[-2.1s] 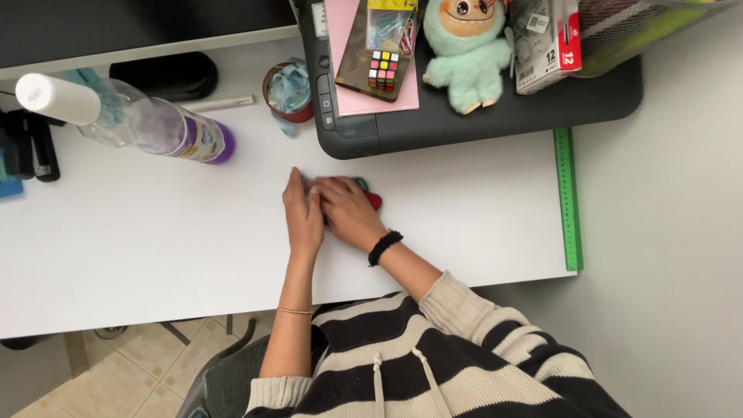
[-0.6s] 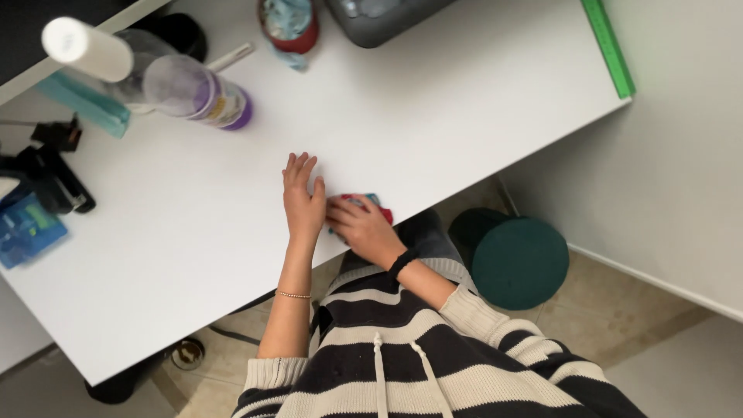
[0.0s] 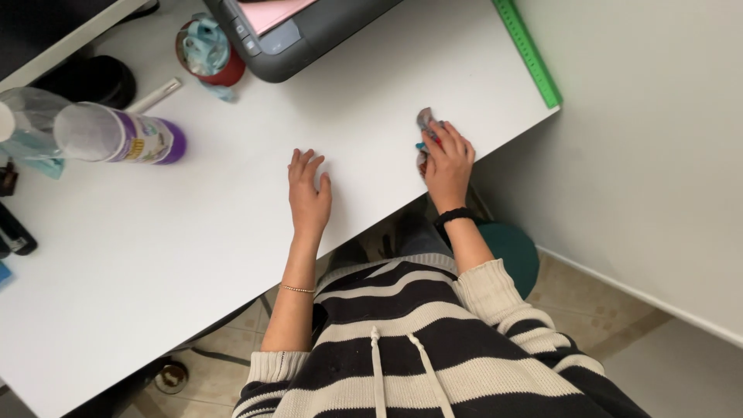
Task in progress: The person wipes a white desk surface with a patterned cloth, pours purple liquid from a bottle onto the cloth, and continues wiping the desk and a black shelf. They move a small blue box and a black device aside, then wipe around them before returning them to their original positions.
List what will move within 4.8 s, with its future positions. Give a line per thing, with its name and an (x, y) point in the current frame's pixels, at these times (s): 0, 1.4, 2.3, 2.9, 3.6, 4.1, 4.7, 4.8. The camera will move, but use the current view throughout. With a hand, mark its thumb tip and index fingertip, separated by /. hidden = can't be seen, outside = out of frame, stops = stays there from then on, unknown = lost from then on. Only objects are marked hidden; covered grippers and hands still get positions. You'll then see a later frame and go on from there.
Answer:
red and teal patterned cloth: (431, 142) (409, 184) (442, 148) (477, 119) (489, 95) (519, 106) (405, 156) (373, 194)
left hand: (324, 176)/(322, 159) (335, 159)/(334, 149) (420, 141)/(421, 152) (412, 121)/(412, 112) (427, 149)/(398, 117) (425, 149)/(396, 116) (325, 195)/(309, 165) (313, 204)/(296, 178)
right hand: (432, 151)/(422, 134) (407, 171)/(383, 168) (467, 139)/(462, 134) (466, 142)/(469, 101) (461, 73)/(453, 43) (506, 106)/(502, 82) (388, 193)/(374, 162) (359, 225)/(335, 212)

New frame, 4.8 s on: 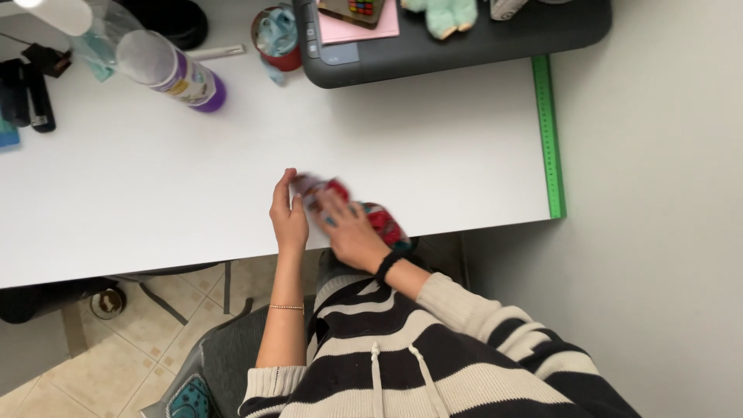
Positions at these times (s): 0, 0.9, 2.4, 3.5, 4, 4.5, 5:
red and teal patterned cloth: (354, 214) (454, 180) (418, 157) (262, 152) (173, 169) (196, 188) (265, 153)
clear bottle of purple liquid with white cap: (149, 60) (149, 60) (149, 60) (149, 60) (18, 144) (7, 145) (21, 150)
left hand: (297, 200)/(291, 172) (274, 217)/(262, 196) (283, 165)/(271, 144) (198, 104)/(101, 74) (97, 158)/(35, 153) (87, 161)/(23, 156) (103, 162)/(36, 164)
right hand: (330, 236)/(313, 216) (422, 160)/(444, 133) (431, 123)/(439, 98) (244, 139)/(230, 113) (141, 171)/(124, 149) (182, 178)/(164, 164) (261, 126)/(252, 103)

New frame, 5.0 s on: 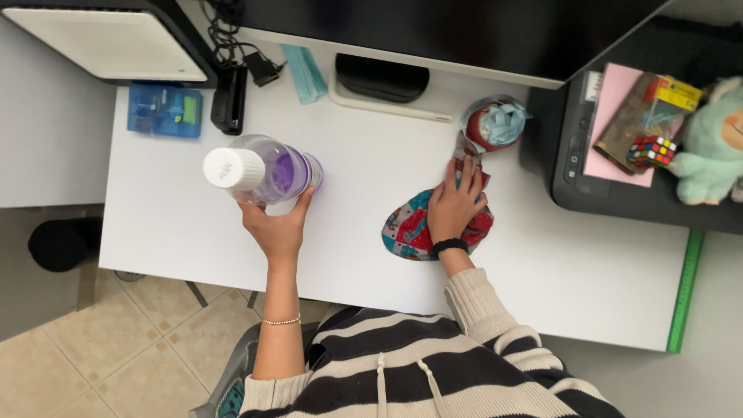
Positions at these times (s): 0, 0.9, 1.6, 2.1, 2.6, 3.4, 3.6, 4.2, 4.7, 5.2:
red and teal patterned cloth: (441, 212) (319, 172) (282, 192) (275, 175) (251, 234) (232, 212) (193, 239) (286, 220) (336, 238) (315, 248)
clear bottle of purple liquid with white cap: (269, 171) (113, 185) (111, 167) (118, 162) (118, 150) (21, 228) (11, 238) (61, 196) (194, 161) (244, 133)
left hand: (312, 188)/(253, 174) (170, 200)/(106, 190) (164, 186)/(87, 159) (170, 181)/(100, 152) (176, 175)/(108, 145) (102, 231)/(11, 235) (95, 239)/outside (138, 210)/(48, 202) (243, 193)/(184, 145) (256, 166)/(211, 117)
right hand: (446, 184)/(450, 161) (283, 155)/(272, 132) (247, 185)/(237, 170) (247, 153)/(232, 131) (213, 251)/(193, 244) (200, 207)/(185, 183) (157, 254)/(130, 237) (273, 199)/(263, 178) (331, 213)/(345, 195) (279, 235)/(310, 204)

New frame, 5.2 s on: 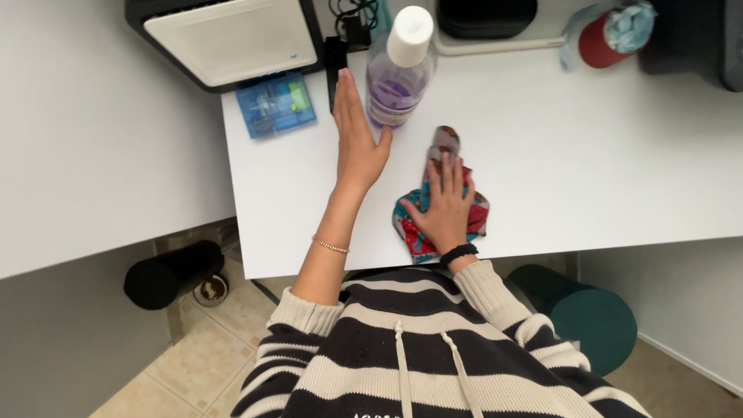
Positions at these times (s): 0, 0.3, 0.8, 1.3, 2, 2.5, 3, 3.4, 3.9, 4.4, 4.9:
red and teal patterned cloth: (442, 204) (375, 212) (363, 236) (432, 209) (496, 135) (560, 139) (586, 156) (442, 200) (362, 242) (481, 206) (616, 191)
left hand: (383, 126)/(349, 75) (310, 186)/(275, 145) (316, 206)/(309, 182) (396, 178)/(402, 165) (462, 149)/(459, 132) (525, 152)/(523, 135) (454, 171)/(461, 151) (372, 212)/(374, 193) (317, 228)/(318, 212) (408, 185)/(417, 171) (559, 178)/(568, 166)
right hand: (401, 199)/(429, 160) (325, 248)/(325, 197) (326, 259)/(323, 246) (419, 178)/(412, 158) (497, 100)/(495, 77) (578, 111)/(578, 92) (593, 138)/(618, 118) (401, 219)/(418, 176) (340, 258)/(328, 253) (459, 210)/(455, 184) (591, 188)/(602, 163)

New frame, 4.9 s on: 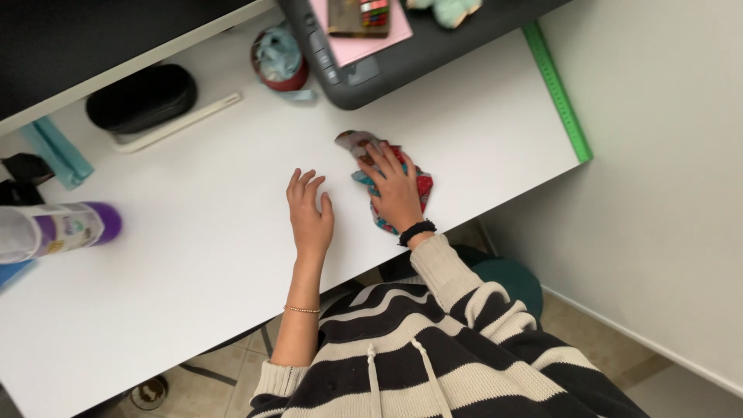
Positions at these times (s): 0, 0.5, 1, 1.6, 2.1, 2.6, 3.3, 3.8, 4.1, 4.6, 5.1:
red and teal patterned cloth: (389, 179) (505, 132) (516, 99) (407, 177) (485, 149) (530, 171) (396, 233) (505, 190) (514, 184) (387, 215) (271, 284)
left hand: (322, 196)/(324, 180) (384, 158)/(362, 130) (389, 155)/(339, 127) (363, 136)/(339, 128) (395, 135)/(372, 115) (393, 159)/(375, 138) (357, 196)/(340, 179) (375, 199)/(360, 181) (359, 205)/(342, 188) (289, 255)/(270, 240) (223, 310)/(224, 310)
right hand: (367, 185)/(357, 161) (486, 124)/(489, 101) (498, 84)/(508, 57) (381, 205)/(371, 183) (457, 152)/(461, 129) (510, 167)/(537, 143) (371, 265)/(369, 238) (495, 176)/(534, 160) (505, 173)/(553, 167) (364, 234)/(375, 209) (280, 306)/(255, 303)

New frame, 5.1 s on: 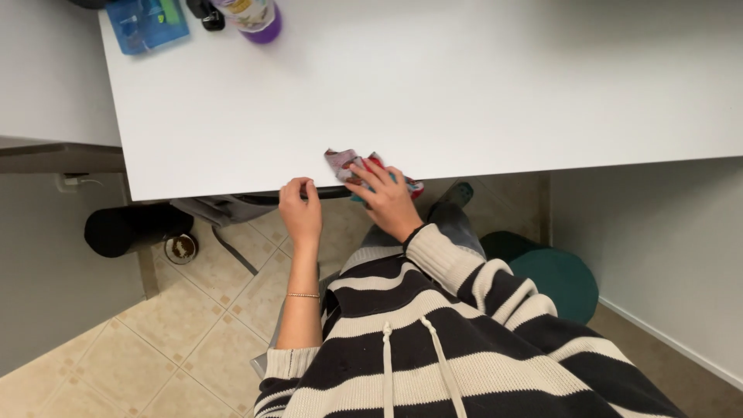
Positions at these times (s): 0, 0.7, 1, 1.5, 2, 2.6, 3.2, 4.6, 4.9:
red and teal patterned cloth: (369, 175) (397, 137) (322, 144) (183, 160) (157, 228) (216, 158) (250, 129) (217, 181) (240, 174)
left hand: (310, 181)/(311, 182) (280, 183)/(282, 179) (240, 189)/(245, 184) (130, 200)/(116, 192) (98, 195)/(98, 189) (164, 154)/(168, 151) (174, 138)/(182, 130) (176, 156)/(151, 139) (176, 160)/(151, 126)
right hand: (366, 201)/(348, 186) (354, 172)/(391, 126) (290, 188)/(309, 133) (169, 206)/(159, 155) (154, 223)/(142, 206) (245, 153)/(245, 134) (267, 134)/(256, 105) (201, 204)/(197, 203) (229, 190)/(226, 190)

